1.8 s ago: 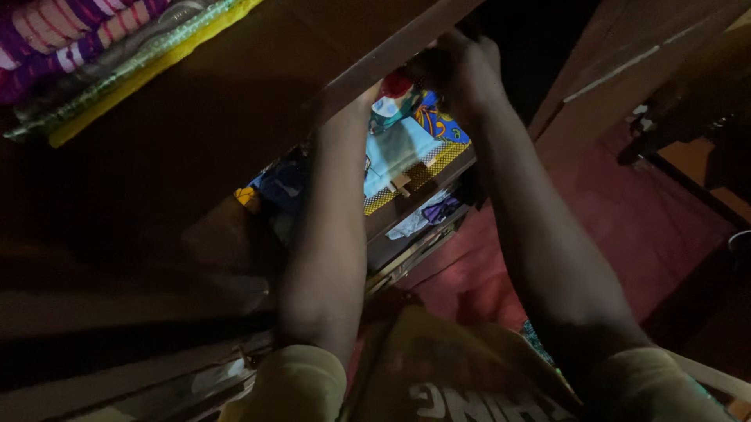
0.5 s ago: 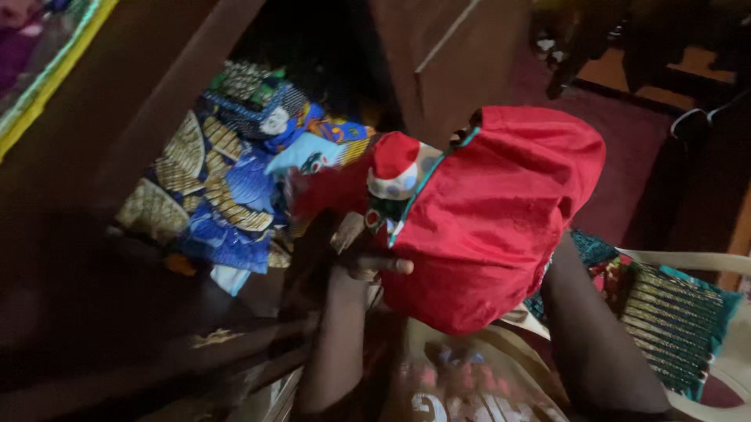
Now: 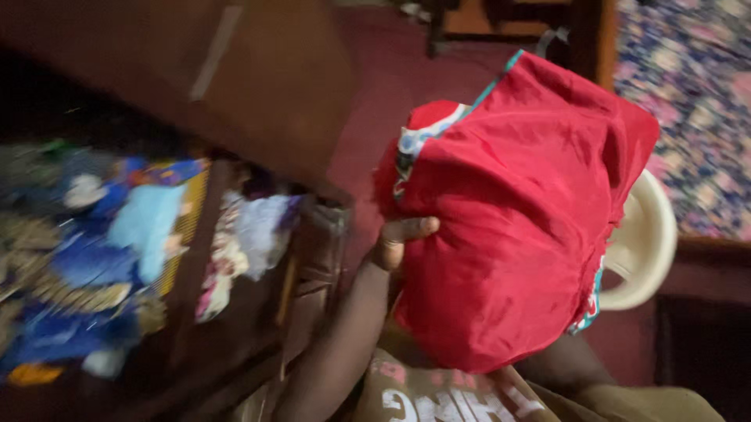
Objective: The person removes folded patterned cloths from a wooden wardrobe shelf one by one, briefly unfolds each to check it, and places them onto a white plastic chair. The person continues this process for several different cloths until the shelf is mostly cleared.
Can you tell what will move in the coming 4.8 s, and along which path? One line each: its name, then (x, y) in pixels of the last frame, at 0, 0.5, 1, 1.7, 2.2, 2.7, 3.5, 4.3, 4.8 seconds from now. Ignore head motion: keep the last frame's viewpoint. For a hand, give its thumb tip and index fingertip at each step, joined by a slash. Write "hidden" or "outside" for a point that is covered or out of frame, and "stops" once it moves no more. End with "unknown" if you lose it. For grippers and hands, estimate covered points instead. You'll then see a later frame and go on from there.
red cloth with teal patterned trim: (516, 211) (542, 196) (598, 218) (569, 239) stops
brown cloth bundle with green leaf print: (41, 164) (41, 164) (41, 164) (41, 164) (41, 164) (41, 164) (41, 164) (50, 169) (132, 169)
left hand: (438, 226)/(447, 193) (501, 197)/(506, 189) (559, 254)/(537, 225) (473, 217)/(462, 204) (277, 237)/(272, 229) (126, 324)/(121, 314) (80, 235)/(77, 236) (37, 243)/(55, 230) (58, 233)/(66, 221)
right hand: (508, 176)/(469, 168) (616, 212)/(580, 204) (630, 248)/(645, 230) (505, 197)/(514, 179) (320, 198)/(317, 182) (131, 278)/(128, 270) (66, 147)/(50, 162) (13, 92)/(10, 107) (107, 200)/(131, 174)

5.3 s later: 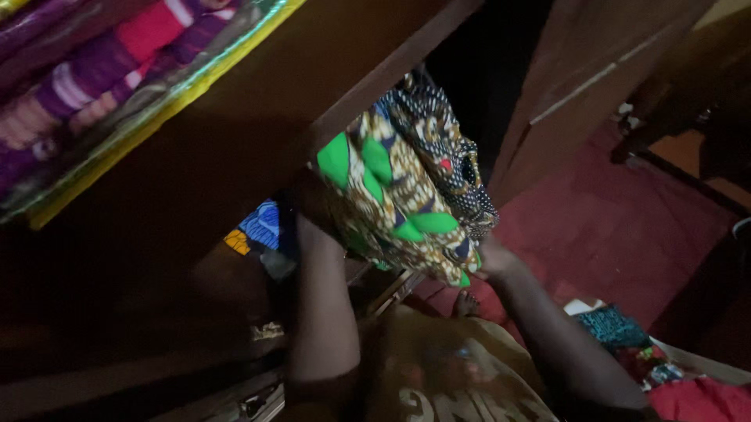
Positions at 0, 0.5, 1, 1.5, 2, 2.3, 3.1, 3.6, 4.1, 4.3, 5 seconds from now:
brown cloth bundle with green leaf print: (399, 188) (469, 260) (575, 333) outside (750, 392) (719, 374) (686, 355) (724, 377) (720, 354) stops
left hand: (325, 163)/(333, 155) (410, 227)/(416, 224) (559, 278)/(569, 264) outside outside (730, 374)/(711, 341) (686, 358)/(674, 327) (687, 394)/(691, 364) (711, 374)/(712, 328) (738, 329)/(719, 277) (431, 172)/(395, 158)
right hand: (454, 248)/(441, 229) (628, 254)/(546, 218) (673, 344)/(631, 325) outside (728, 396)/(744, 388) (703, 377)/(731, 372) (672, 359)/(688, 356) (712, 377)/(749, 378) (709, 389)/(747, 385) (737, 341)/outside (571, 180)/(576, 151)

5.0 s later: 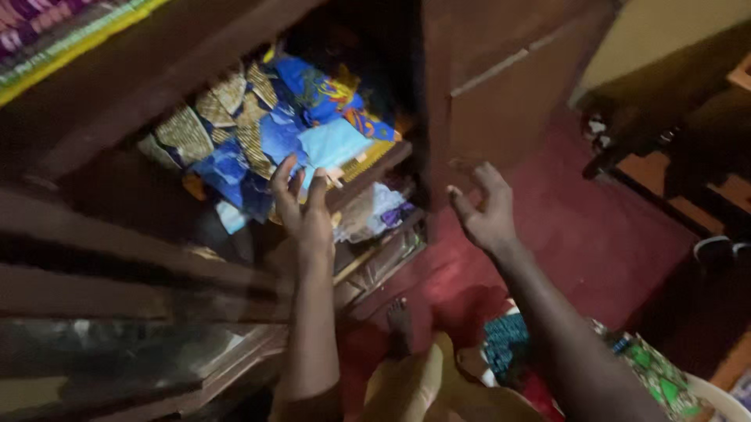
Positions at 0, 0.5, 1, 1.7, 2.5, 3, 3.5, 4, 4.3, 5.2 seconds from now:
blue flower and gold print cloth: (229, 135) (262, 183) (262, 199) (250, 150) (337, 167) (492, 234) (654, 383) (665, 392) (634, 385) (644, 379)
left hand: (325, 170)/(296, 154) (203, 176)/(184, 187) (186, 177)/(200, 170) (165, 129)/(190, 114) (294, 208)/(307, 196) (450, 253)/(453, 242) (652, 372)/(645, 342) (629, 380)/(658, 354) (621, 385)/(623, 353) (647, 385)/(631, 346)
right hand: (452, 185)/(458, 159) (250, 114)/(247, 106) (208, 102)/(205, 96) (203, 117)/(205, 99) (417, 183)/(435, 136) (589, 321)/(569, 296) outside (683, 410)/(719, 411) (644, 393)/(664, 391) (640, 389)/(663, 388)

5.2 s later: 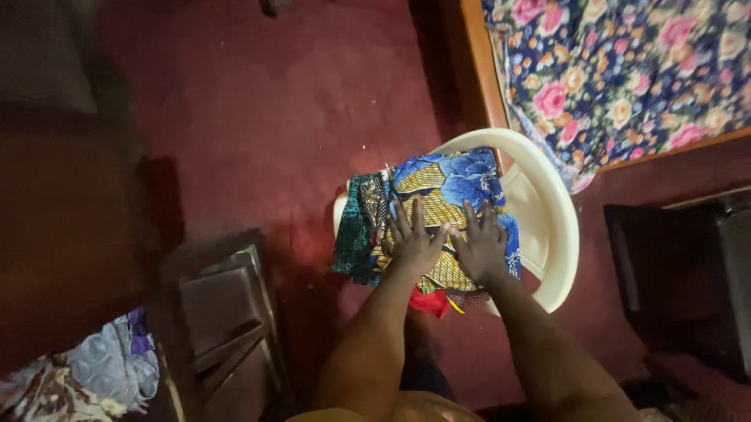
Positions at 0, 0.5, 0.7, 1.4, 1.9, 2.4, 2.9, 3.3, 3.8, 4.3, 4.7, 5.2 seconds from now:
blue flower and gold print cloth: (448, 217) (415, 231) stops
left hand: (448, 229)/(415, 199) (417, 326)/(367, 265) (304, 387)/(237, 320) outside outside outside outside outside outside outside outside outside
right hand: (450, 235)/(467, 204) (422, 297)/(455, 251) (310, 341)/(335, 288) outside outside outside outside outside outside outside outside outside

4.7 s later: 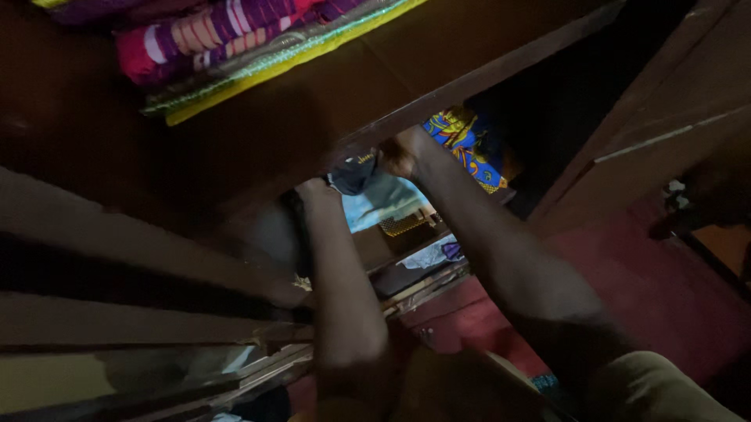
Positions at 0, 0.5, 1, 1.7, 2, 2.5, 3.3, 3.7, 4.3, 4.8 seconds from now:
white and black cloth with orange motifs: (354, 172) (375, 219) (495, 284) outside outside outside outside outside outside outside
left hand: (295, 134)/(304, 137) (323, 211)/(325, 200) (445, 283)/(453, 263) (673, 376)/(685, 379) outside outside outside outside outside (527, 326)/(519, 300)
right hand: (377, 116)/(366, 118) (481, 184)/(443, 179) (644, 271)/(583, 255) outside outside outside outside outside outside outside

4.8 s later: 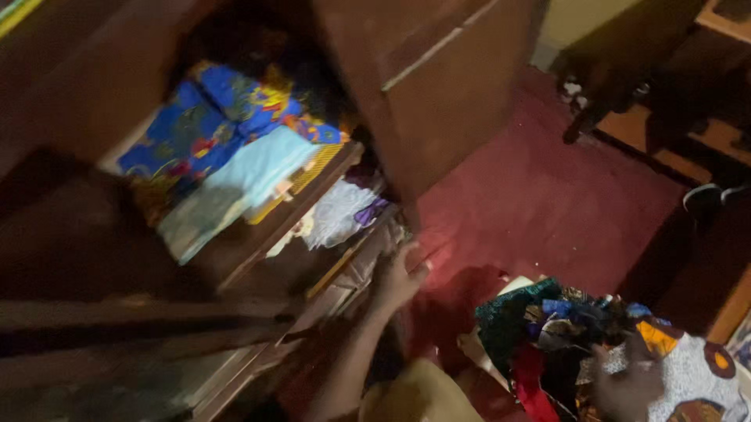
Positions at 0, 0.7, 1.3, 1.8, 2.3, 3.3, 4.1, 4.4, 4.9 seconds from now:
white and black cloth with orange motifs: (675, 375) hidden hidden hidden (639, 362) stops
royal blue cloth with yellow and red print: (268, 103) (305, 102) (307, 99) (296, 113) (309, 128) (662, 364) (711, 389) stops
left hand: (432, 270)/(419, 246) (283, 105)/(262, 107) (213, 65)/(235, 60) (243, 120)/(246, 111) (261, 175)/(275, 145) (635, 359)/(642, 347) (596, 301)/(578, 258) (559, 255)/(543, 214) (356, 177)/(342, 160)
right hand: (599, 352)/(627, 343) (335, 161)/(340, 155) (318, 140)/(319, 137) (320, 118)/(321, 106) (400, 135)/(367, 141) outside/(707, 403) (665, 359)/(701, 354) (634, 276)/(657, 260) (450, 178)/(460, 157)

